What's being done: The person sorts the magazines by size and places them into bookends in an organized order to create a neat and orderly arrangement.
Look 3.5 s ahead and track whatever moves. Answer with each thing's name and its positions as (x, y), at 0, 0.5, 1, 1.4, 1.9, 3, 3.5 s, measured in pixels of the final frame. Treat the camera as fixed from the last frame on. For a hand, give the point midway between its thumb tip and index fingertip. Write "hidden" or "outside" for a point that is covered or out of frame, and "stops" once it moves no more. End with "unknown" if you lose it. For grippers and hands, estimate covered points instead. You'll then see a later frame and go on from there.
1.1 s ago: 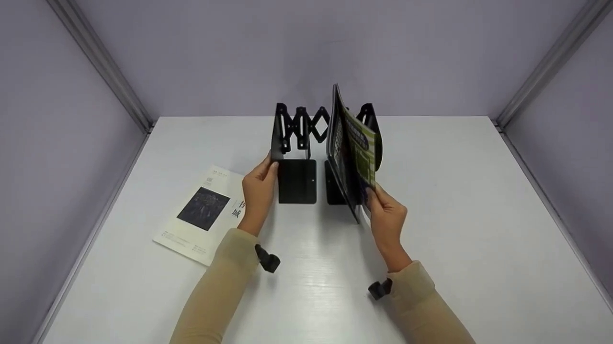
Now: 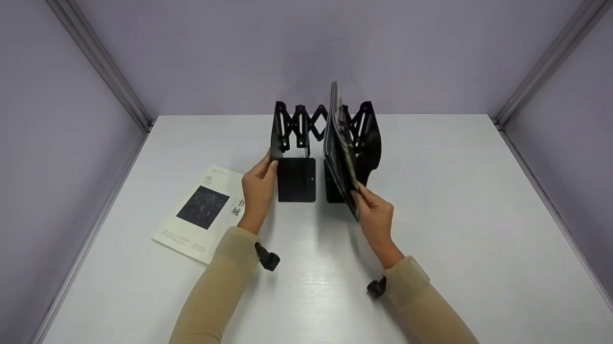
right hand: (356, 186) (351, 188) (354, 191) (367, 188) (379, 177) (375, 150) (374, 152)

